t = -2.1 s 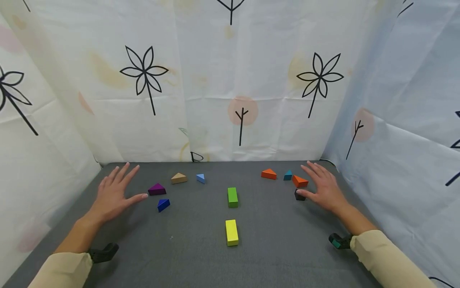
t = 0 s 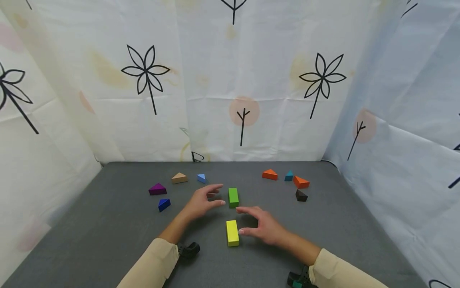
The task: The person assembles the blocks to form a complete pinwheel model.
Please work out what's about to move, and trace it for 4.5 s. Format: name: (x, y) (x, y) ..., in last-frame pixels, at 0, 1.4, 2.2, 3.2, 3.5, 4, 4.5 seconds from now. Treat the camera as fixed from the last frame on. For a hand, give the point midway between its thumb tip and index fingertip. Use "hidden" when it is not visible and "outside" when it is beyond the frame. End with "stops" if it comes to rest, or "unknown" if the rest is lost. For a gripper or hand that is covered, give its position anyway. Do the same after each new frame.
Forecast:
yellow rectangular block: (233, 233) (235, 226) (238, 218) (235, 219) stops
left hand: (223, 195) (230, 197) (229, 200) (230, 200) (235, 209) stops
right hand: (237, 221) (235, 227) (238, 218) (235, 219) (235, 219) (235, 219) (241, 211)

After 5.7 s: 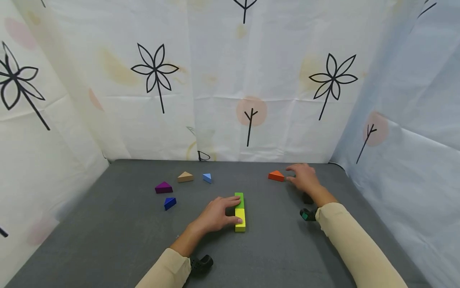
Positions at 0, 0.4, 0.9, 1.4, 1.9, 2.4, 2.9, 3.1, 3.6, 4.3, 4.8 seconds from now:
small teal triangular block: (297, 178) (297, 178) (294, 177) (289, 171) (274, 169) (261, 171) (251, 177) (248, 181) (242, 185) (239, 190) (237, 190)
right hand: (286, 175) (290, 176) (292, 178) (288, 171) (273, 170) (260, 172) (250, 179) (246, 182) (240, 188) (238, 189) (236, 190)

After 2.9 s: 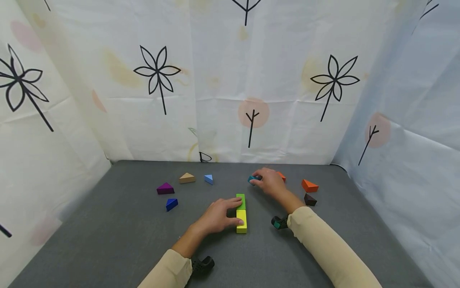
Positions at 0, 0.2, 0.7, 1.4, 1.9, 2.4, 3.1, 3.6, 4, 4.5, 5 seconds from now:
small teal triangular block: (252, 178) (249, 182) (244, 186) (241, 191) stops
right hand: (251, 181) (248, 183) (241, 189) (240, 190) (238, 192) (237, 192) (247, 181) (262, 173) (269, 174) (274, 176) (274, 177)

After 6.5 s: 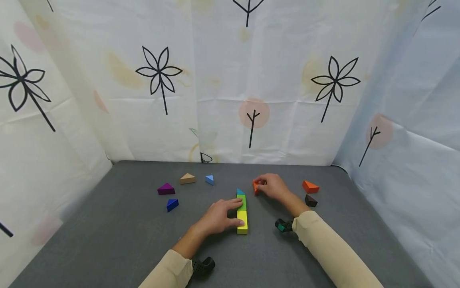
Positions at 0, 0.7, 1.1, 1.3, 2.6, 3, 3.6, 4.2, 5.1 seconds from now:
orange triangular block: (256, 186) (254, 188) (251, 186) (247, 188) stops
right hand: (254, 186) (253, 187) (251, 186) (248, 188) (245, 190) (245, 189) (263, 183) (289, 189) (307, 200)

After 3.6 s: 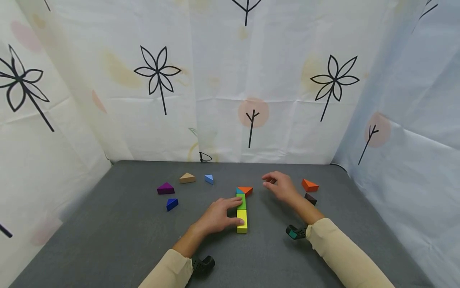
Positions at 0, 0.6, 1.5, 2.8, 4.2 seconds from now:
small dark brown triangular block: (310, 198) (310, 197) (309, 196) (283, 179) (245, 180)
right hand: (263, 182) (289, 188) (307, 199) (283, 180) (245, 179)

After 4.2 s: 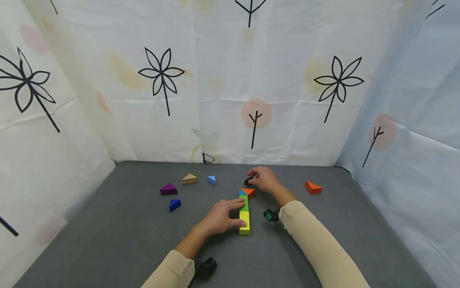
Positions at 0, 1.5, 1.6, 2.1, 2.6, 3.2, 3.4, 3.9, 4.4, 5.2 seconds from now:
right hand: (248, 180) (243, 182) (243, 183) (243, 183) (246, 179) (257, 169) (264, 166) (281, 163) (294, 169) (303, 180)

